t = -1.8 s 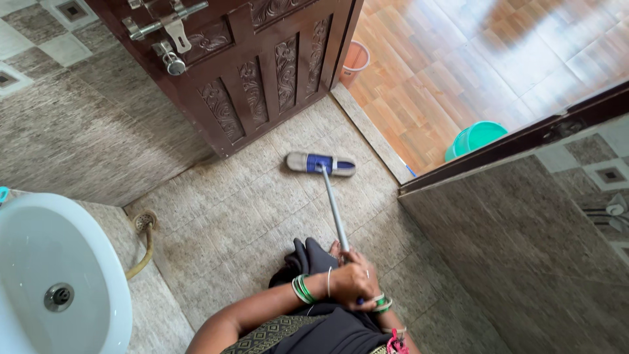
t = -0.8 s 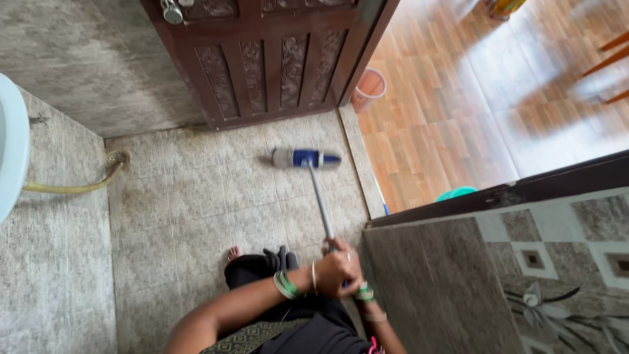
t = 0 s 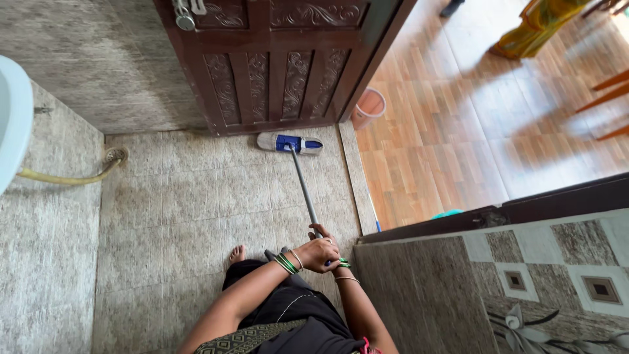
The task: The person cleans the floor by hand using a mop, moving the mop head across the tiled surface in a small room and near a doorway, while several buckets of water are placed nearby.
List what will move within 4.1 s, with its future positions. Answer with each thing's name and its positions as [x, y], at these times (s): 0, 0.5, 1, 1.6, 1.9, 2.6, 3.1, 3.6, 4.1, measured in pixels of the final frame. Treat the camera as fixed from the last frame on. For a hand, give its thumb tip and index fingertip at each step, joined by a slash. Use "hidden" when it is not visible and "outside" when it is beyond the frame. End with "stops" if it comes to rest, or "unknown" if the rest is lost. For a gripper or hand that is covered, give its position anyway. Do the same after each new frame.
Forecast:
blue flat mop with grey handle: [293, 151] [298, 182] [306, 179] [312, 165] [307, 196] [305, 162] [292, 213] [301, 168] [311, 161]
left hand: [338, 267]/[329, 267] [337, 270]/[333, 268] [348, 280]/[348, 277] [354, 278]/[343, 274] [354, 293]/[344, 295] [344, 277]/[335, 274] [333, 316]/[319, 315] [336, 268]/[327, 270] [362, 269]/[357, 267]
right hand: [311, 233]/[306, 225] [316, 257]/[318, 241] [325, 256]/[320, 245] [329, 244]/[327, 235] [328, 269]/[320, 263] [320, 245]/[316, 235] [304, 284]/[302, 277] [317, 242]/[310, 232] [336, 240]/[334, 230]

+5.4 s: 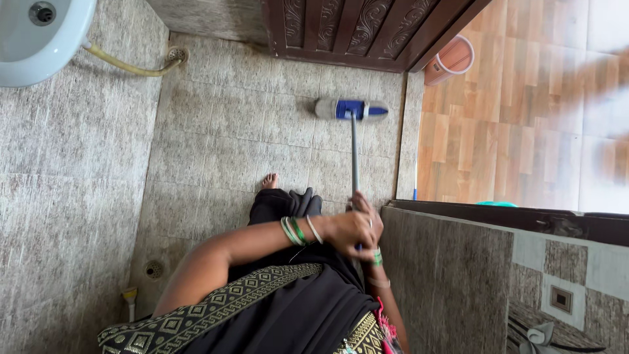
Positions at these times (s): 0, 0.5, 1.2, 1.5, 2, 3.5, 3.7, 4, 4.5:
blue flat mop with grey handle: [354, 117] [354, 118] [354, 93] [356, 111] [364, 68] [298, 43] [310, 54] [326, 62] [313, 32]
left hand: [370, 257]/[361, 249] [366, 251]/[357, 245] [356, 228]/[345, 223] [357, 254]/[346, 245] [366, 202]/[360, 199] [358, 173]/[348, 174] [378, 178]/[368, 178] [395, 178]/[387, 175] [410, 145]/[398, 146]
right hand: [357, 206]/[361, 191] [349, 209]/[348, 201] [339, 186]/[345, 174] [349, 202]/[350, 190] [357, 163]/[351, 155] [325, 143]/[328, 124] [341, 153]/[342, 136] [351, 157]/[350, 145] [363, 129]/[361, 124]

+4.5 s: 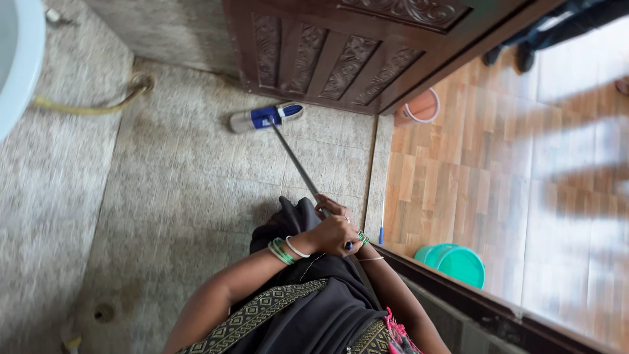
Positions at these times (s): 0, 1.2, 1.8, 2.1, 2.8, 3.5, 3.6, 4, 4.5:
blue flat mop with grey handle: [272, 124] [305, 136] [299, 157] [315, 171] [317, 166] [407, 212] [422, 225] [484, 241] [448, 212]
left hand: [359, 246]/[348, 245] [405, 222]/[392, 230] [440, 226]/[426, 233] [481, 234]/[463, 237] [436, 163]/[433, 178] [613, 200]/[589, 208] outside/[614, 212] outside [615, 183]/[604, 195]
right hand: [318, 213]/[317, 208] [350, 207]/[345, 201] [377, 214]/[370, 205] [401, 221]/[400, 220] [399, 179]/[384, 179] [505, 204]/[500, 203] [529, 212]/[524, 210] [567, 218]/[564, 217] [514, 195]/[512, 194]

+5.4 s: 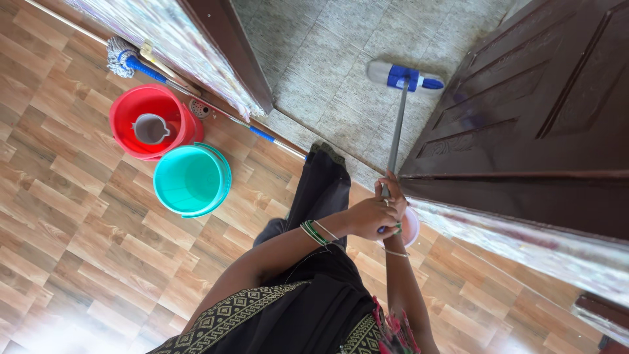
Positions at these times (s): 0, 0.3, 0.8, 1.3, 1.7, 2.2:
blue flat mop with grey handle: [405, 86] [372, 129] [356, 161] [390, 120] [404, 86] [370, 152]
left hand: [394, 232]/[390, 228] [378, 280]/[365, 276] [343, 332]/[331, 322] [366, 258]/[352, 251] [375, 214]/[367, 210] [332, 303]/[323, 295]
right hand: [377, 183]/[382, 179] [357, 221]/[362, 217] [330, 258]/[336, 256] [353, 203]/[356, 202] [364, 168]/[366, 165] [331, 233]/[336, 233]

